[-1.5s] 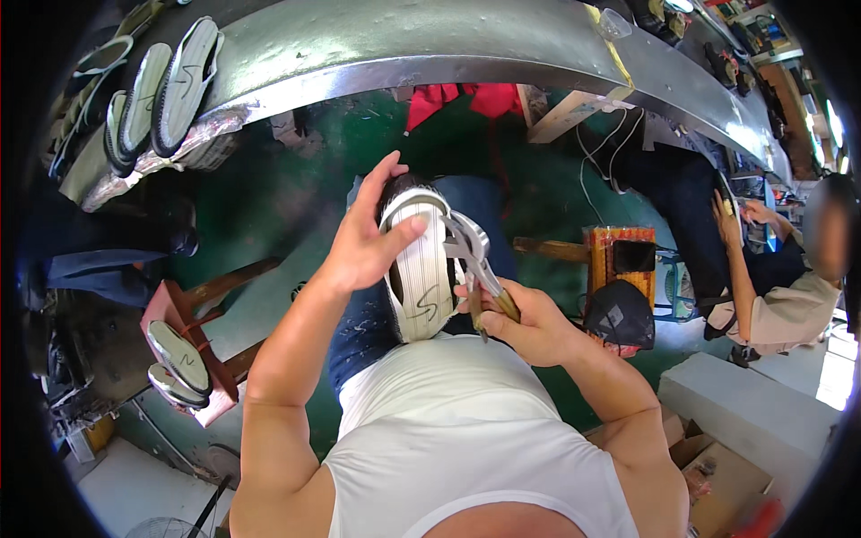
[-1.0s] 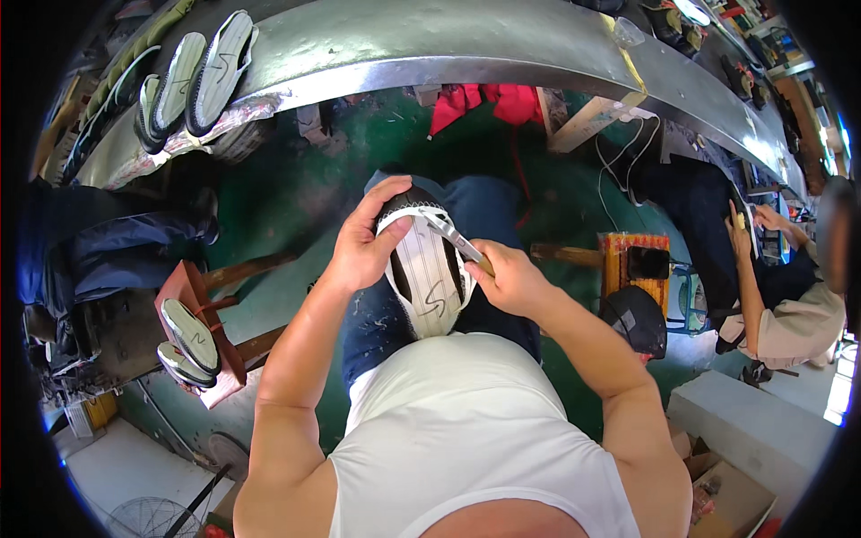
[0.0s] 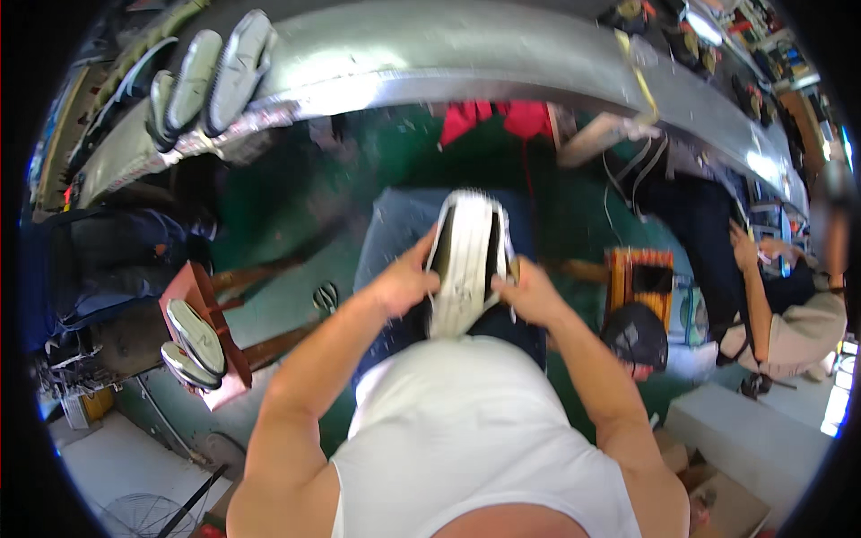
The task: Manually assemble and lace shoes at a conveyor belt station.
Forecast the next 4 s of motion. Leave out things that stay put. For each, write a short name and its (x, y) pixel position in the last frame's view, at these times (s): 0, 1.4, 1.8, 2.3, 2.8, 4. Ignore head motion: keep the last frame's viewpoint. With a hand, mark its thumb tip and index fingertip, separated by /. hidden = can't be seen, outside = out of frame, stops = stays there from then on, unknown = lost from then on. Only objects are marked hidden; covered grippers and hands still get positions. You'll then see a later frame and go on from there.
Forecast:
metal lasting pliers with brass-colored handles: (510, 266) (508, 216) (539, 249) (530, 272) (486, 265) (519, 232)
left hand: (440, 284)/(451, 232) (476, 282)/(476, 240) (448, 318)/(425, 252) (470, 252)/(461, 221) (439, 265)/(437, 247) (459, 266)/(465, 222)
right hand: (496, 283)/(501, 275) (516, 235)/(517, 235) (542, 259)/(533, 272) (536, 310)/(530, 298) (513, 292)/(523, 282) (520, 255)/(523, 273)

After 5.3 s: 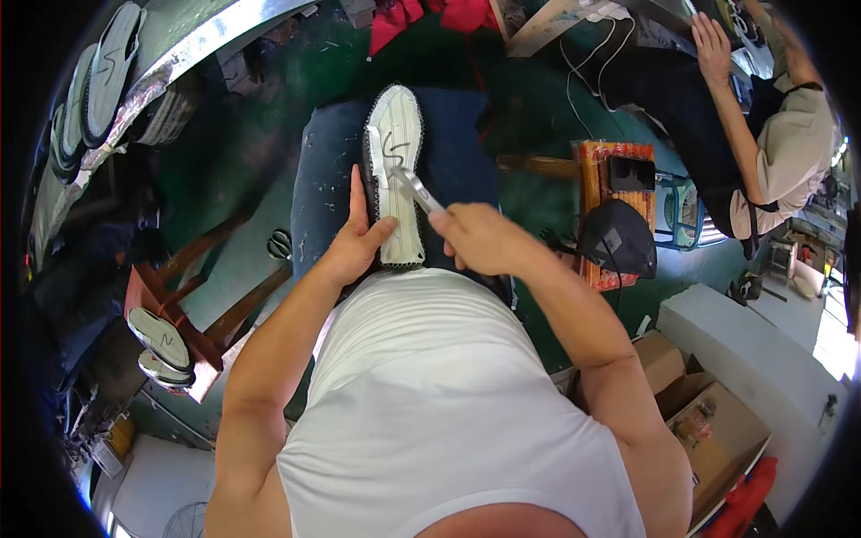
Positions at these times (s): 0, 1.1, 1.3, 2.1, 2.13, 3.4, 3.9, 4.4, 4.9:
metal lasting pliers with brass-colored handles: (421, 196) (461, 99) outside outside outside (479, 162) (431, 140) (455, 80) (459, 185)
black shoe on last, white sole marked S: (396, 178) hidden hidden outside outside hidden hidden hidden hidden
black shoe on last, white sole marked S: hidden hidden hidden hidden hidden (427, 151) (392, 161) (406, 156) (410, 159)
right hand: (442, 214)/(454, 221) (464, 120)/(469, 125) outside outside outside (486, 203)/(475, 195) (441, 173)/(446, 165) (457, 116)/(468, 129) (481, 215)/(485, 199)

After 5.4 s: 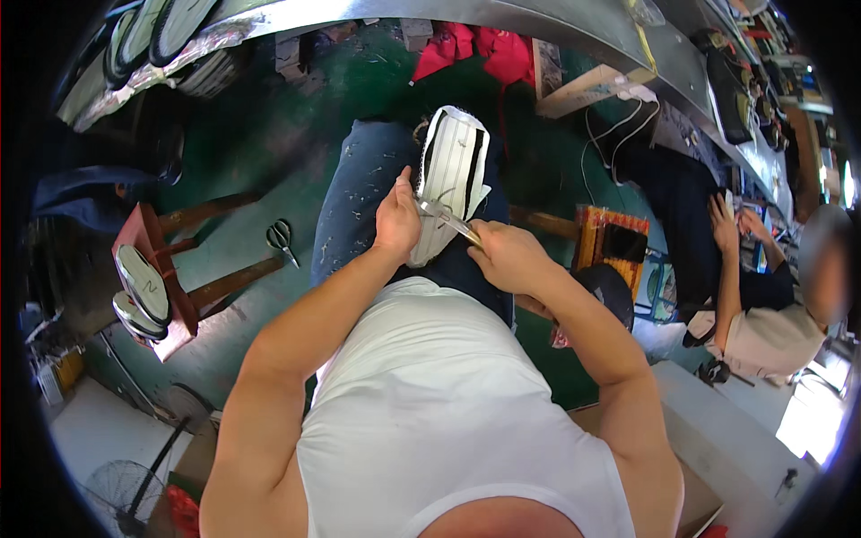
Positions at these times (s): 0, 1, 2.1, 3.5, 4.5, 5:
metal lasting pliers with brass-colored handles: (455, 223) (493, 140) (484, 213) (461, 173) (456, 153) (448, 233)
black shoe on last, white sole marked S: (447, 186) (442, 183) (455, 202) (445, 183) (437, 192) (433, 192)
left hand: (403, 176)/(406, 168) (432, 232)/(397, 174) (418, 215)/(414, 208) (430, 183)/(410, 150) (426, 193)/(386, 155) (436, 183)/(420, 166)
right hand: (475, 249)/(480, 238) (494, 167)/(493, 162) (504, 252)/(495, 234) (462, 205)/(467, 210) (465, 170)/(491, 188) (481, 251)/(483, 238)

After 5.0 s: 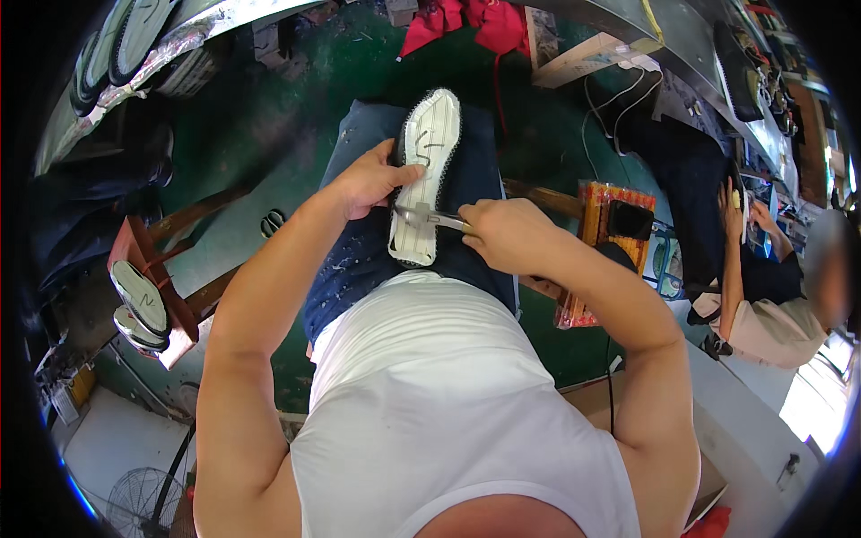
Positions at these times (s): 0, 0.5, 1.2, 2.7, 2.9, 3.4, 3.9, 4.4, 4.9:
metal lasting pliers with brass-colored handles: (441, 221) (442, 234) (483, 183) hidden hidden (471, 183) (510, 168) (466, 203) (448, 185)
black shoe on last, white sole marked S: hidden hidden hidden hidden hidden hidden (433, 194) (405, 195) (392, 198)
left hand: (426, 168)/(410, 149) (423, 173)/(405, 151) (405, 209)/(387, 164) unknown
right hand: (478, 239)/(479, 225) (458, 263)/(466, 249) (488, 206)/(486, 219) (469, 160)/(453, 175) (472, 169)/(457, 180) (479, 178)/(462, 205) (499, 191)/(494, 186) (464, 238)/(453, 234) (454, 216)/(431, 223)

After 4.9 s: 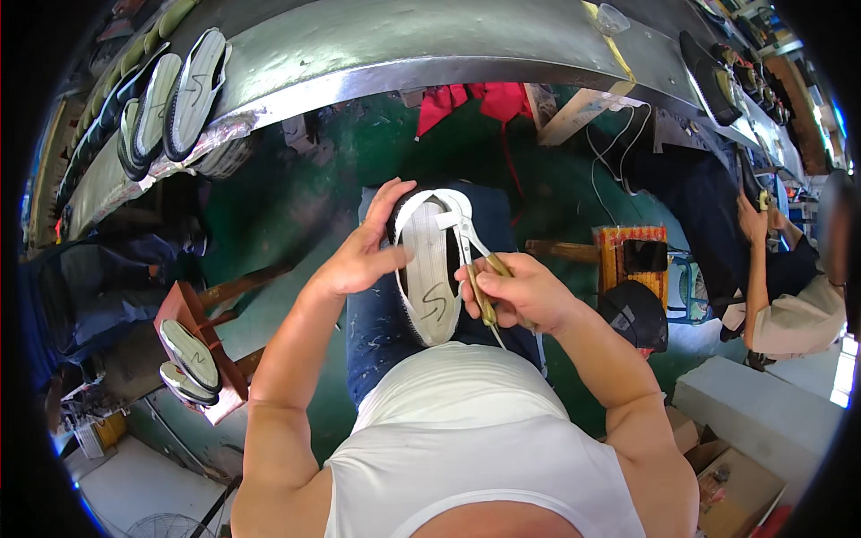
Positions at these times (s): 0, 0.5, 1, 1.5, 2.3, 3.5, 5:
metal lasting pliers with brass-colored handles: (472, 250) (461, 239) (453, 234) (479, 195) (490, 280) (484, 233) (491, 278)
black shoe on last, white sole marked S: (428, 266) (423, 266) (424, 267) (425, 271) (460, 259) (459, 252) (464, 266)
left hand: (407, 257)/(412, 185) (404, 216)/(404, 187) (404, 218)/(402, 191) (409, 219)/(404, 187) (434, 198)/(437, 207) (440, 249)/(432, 216) (443, 275)/(444, 271)
right hand: (480, 275)/(462, 284) (470, 271)/(462, 269) (464, 263)/(463, 251) (472, 248)/(479, 247) (521, 290)/(510, 266) (508, 262)/(512, 251) (515, 305)/(513, 304)

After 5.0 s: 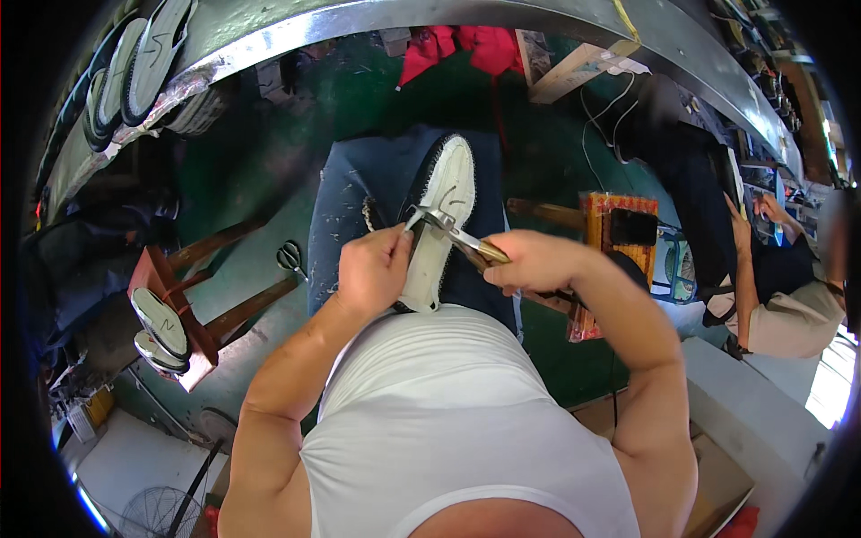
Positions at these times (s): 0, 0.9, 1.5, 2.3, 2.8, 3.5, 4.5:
metal lasting pliers with brass-colored handles: (461, 238) (463, 204) (465, 167) (494, 227) (486, 215) (494, 231) (489, 203)
black shoe on last, white sole marked S: (437, 222) (435, 222) (441, 221) (394, 210) outside outside outside
black shoe on last, white sole marked 2: hidden hidden hidden hidden hidden outside (360, 123)
left hand: (409, 233)/(410, 229) (427, 225)/(404, 176) (434, 237)/(435, 191) (356, 240)/(364, 200) outside unknown
right hand: (487, 270)/(485, 267) (468, 236)/(482, 236) (475, 193)/(492, 204) (499, 234)/(484, 250) (496, 214)/(479, 243) (503, 219)/(499, 251) (500, 197)/(481, 228)

